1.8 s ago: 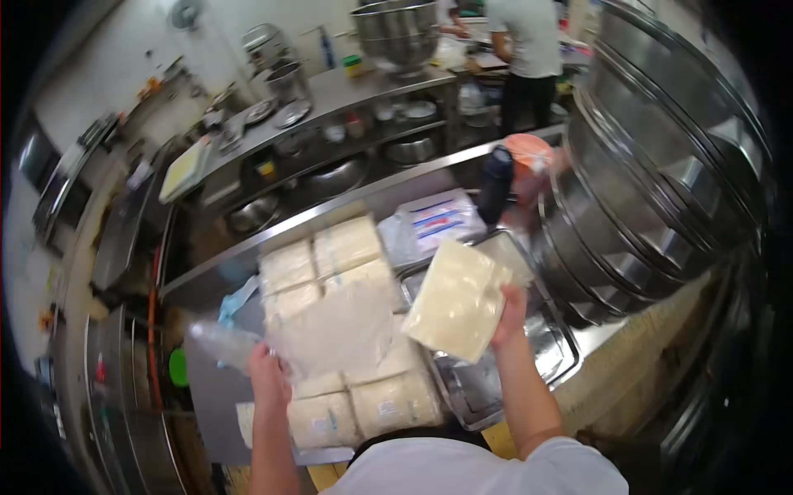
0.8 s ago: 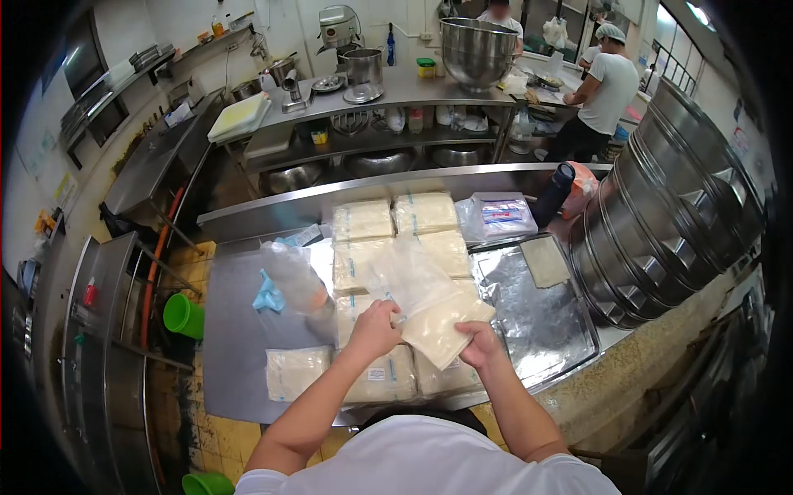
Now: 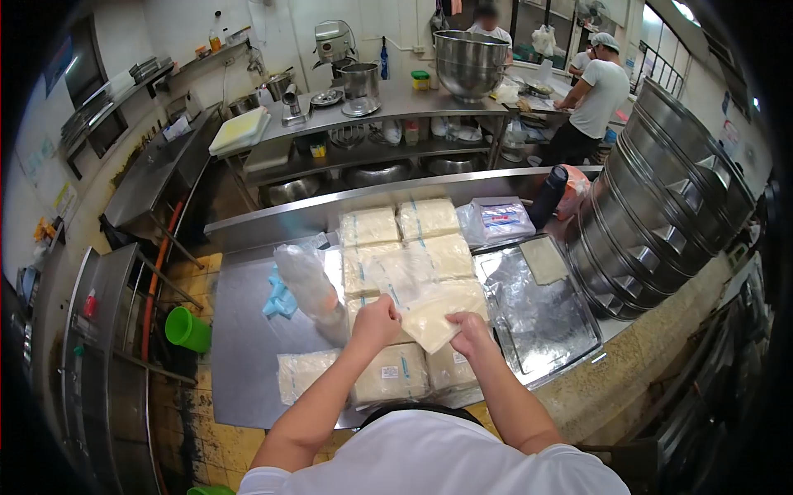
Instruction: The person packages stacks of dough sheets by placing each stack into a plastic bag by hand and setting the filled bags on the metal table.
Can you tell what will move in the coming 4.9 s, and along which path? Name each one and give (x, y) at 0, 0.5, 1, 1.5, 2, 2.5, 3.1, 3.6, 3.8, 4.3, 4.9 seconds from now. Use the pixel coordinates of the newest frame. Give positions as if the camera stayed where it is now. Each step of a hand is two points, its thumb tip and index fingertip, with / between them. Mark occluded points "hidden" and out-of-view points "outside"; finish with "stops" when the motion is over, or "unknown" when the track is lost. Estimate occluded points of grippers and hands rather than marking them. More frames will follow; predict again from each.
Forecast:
stack of pale dough sheets: (440, 317) (427, 308) (412, 319) (410, 318) (413, 313) (423, 309) (420, 320) (408, 337) (398, 319) (424, 326) (414, 310)
clear plastic bag with blue print: (409, 275) (397, 272) (371, 308) (364, 307) (382, 289) (398, 283) (395, 316) (380, 317) (382, 288) (401, 298) (399, 299)
left hand: (396, 315)/(391, 313) (398, 324)/(395, 321) (398, 339)/(395, 336) (384, 343)/(379, 338) (378, 339)/(375, 333) (399, 298)/(397, 294) (407, 295)/(403, 287) (413, 300)/(422, 289) (424, 323)/(442, 314) (398, 332)/(394, 333) (400, 325)/(395, 324)
right hand: (447, 316)/(440, 306) (436, 308)/(431, 299) (429, 315)/(415, 311) (404, 324)/(403, 312) (411, 326)/(414, 310) (417, 330)/(416, 320) (417, 330)/(419, 313) (405, 337)/(403, 323) (410, 331)/(409, 319) (431, 321)/(418, 320) (425, 304)/(421, 294)

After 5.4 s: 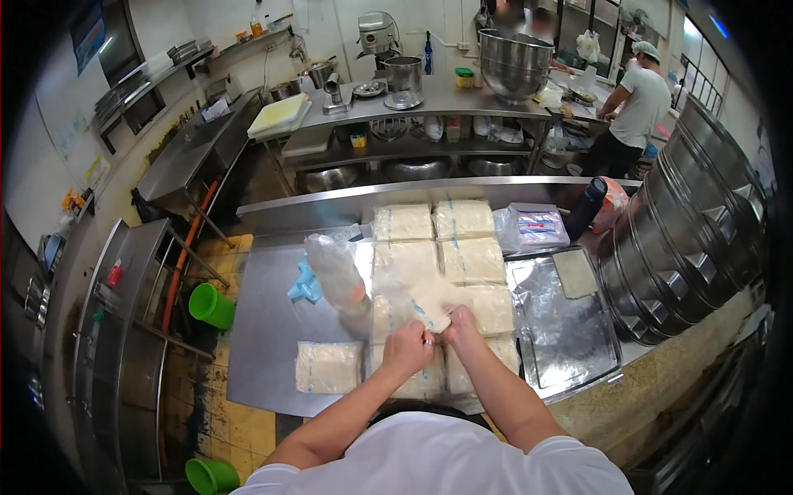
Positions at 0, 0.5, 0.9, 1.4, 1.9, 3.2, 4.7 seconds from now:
stack of pale dough sheets: (435, 303) (425, 302) (417, 297) (411, 308) (411, 314) (429, 303) (418, 308)
clear plastic bag with blue print: (415, 291) (406, 294) (403, 292) (400, 305) (401, 314) (425, 307) (412, 315)
left hand: (427, 334)/(422, 335) (420, 342)/(414, 344) (418, 342)/(414, 345) (430, 353)/(424, 355) (434, 363)/(427, 364) (421, 351)/(417, 342) (415, 362)/(406, 360)
right hand: (442, 302)/(436, 296) (423, 308)/(414, 302) (415, 301)/(409, 295) (415, 310)/(411, 307) (422, 312)/(414, 311) (430, 305)/(421, 307) (423, 308)/(417, 304)

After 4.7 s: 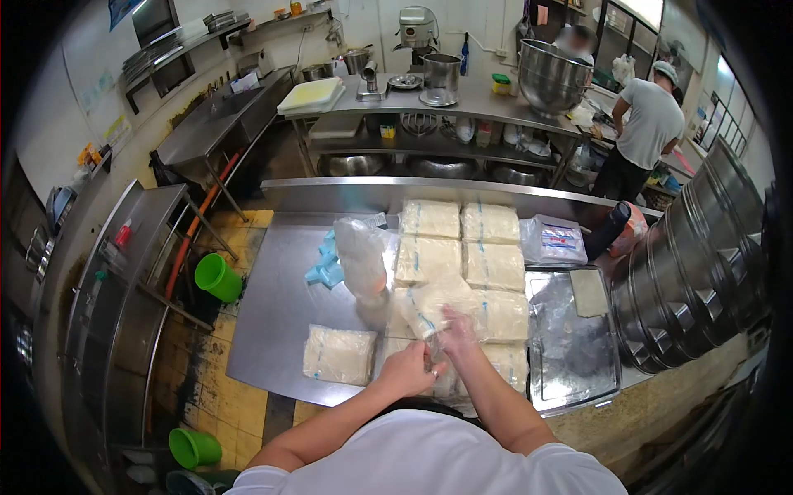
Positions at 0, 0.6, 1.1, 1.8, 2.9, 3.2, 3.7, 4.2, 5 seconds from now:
stack of pale dough sheets: (439, 306) (442, 300) (432, 304) (424, 312) (252, 344) (254, 344) (259, 343) (265, 348) (264, 359)
clear plastic bag with blue print: (434, 312) (436, 309) (430, 310) (425, 323) (246, 347) (251, 346) (248, 345) (253, 351) (260, 363)
left hand: (434, 359)/(424, 356) (439, 366)/(434, 368) (451, 360)/(444, 362) (385, 325)/(384, 333) (259, 376)/(248, 368) (259, 375)/(255, 368) (251, 373)/(250, 370) (248, 378)/(248, 377) (250, 385)/(239, 377)
right hand: (444, 306)/(438, 301) (443, 297)/(439, 291) (443, 293)/(437, 293) (452, 308)/(432, 303) (264, 370)/(249, 350) (267, 369)/(257, 346) (252, 339)/(254, 314) (261, 359)/(252, 341) (261, 381)/(252, 356)

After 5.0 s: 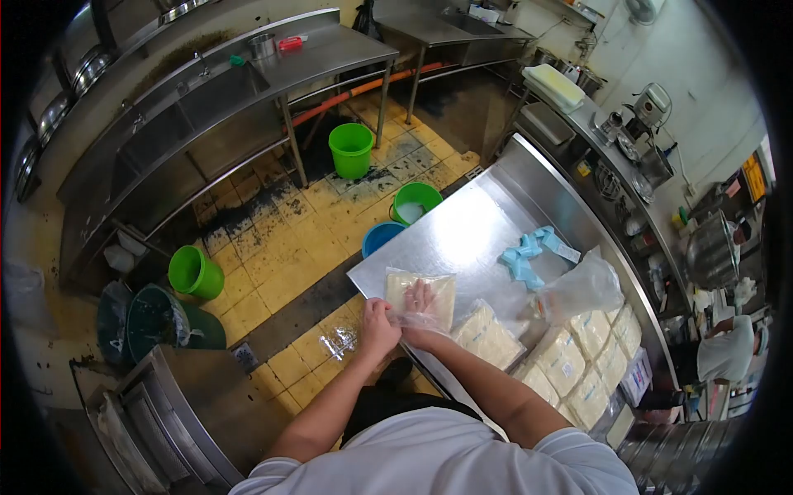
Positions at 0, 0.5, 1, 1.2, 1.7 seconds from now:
left hand: (391, 318)/(385, 301) (387, 302)/(388, 290) (389, 290)/(388, 288) (395, 288)/(392, 287) (391, 291)/(392, 280)
right hand: (397, 316)/(408, 286) (401, 315)/(406, 289) (404, 290)/(403, 278) (411, 282)/(404, 273) (412, 281)/(404, 279)

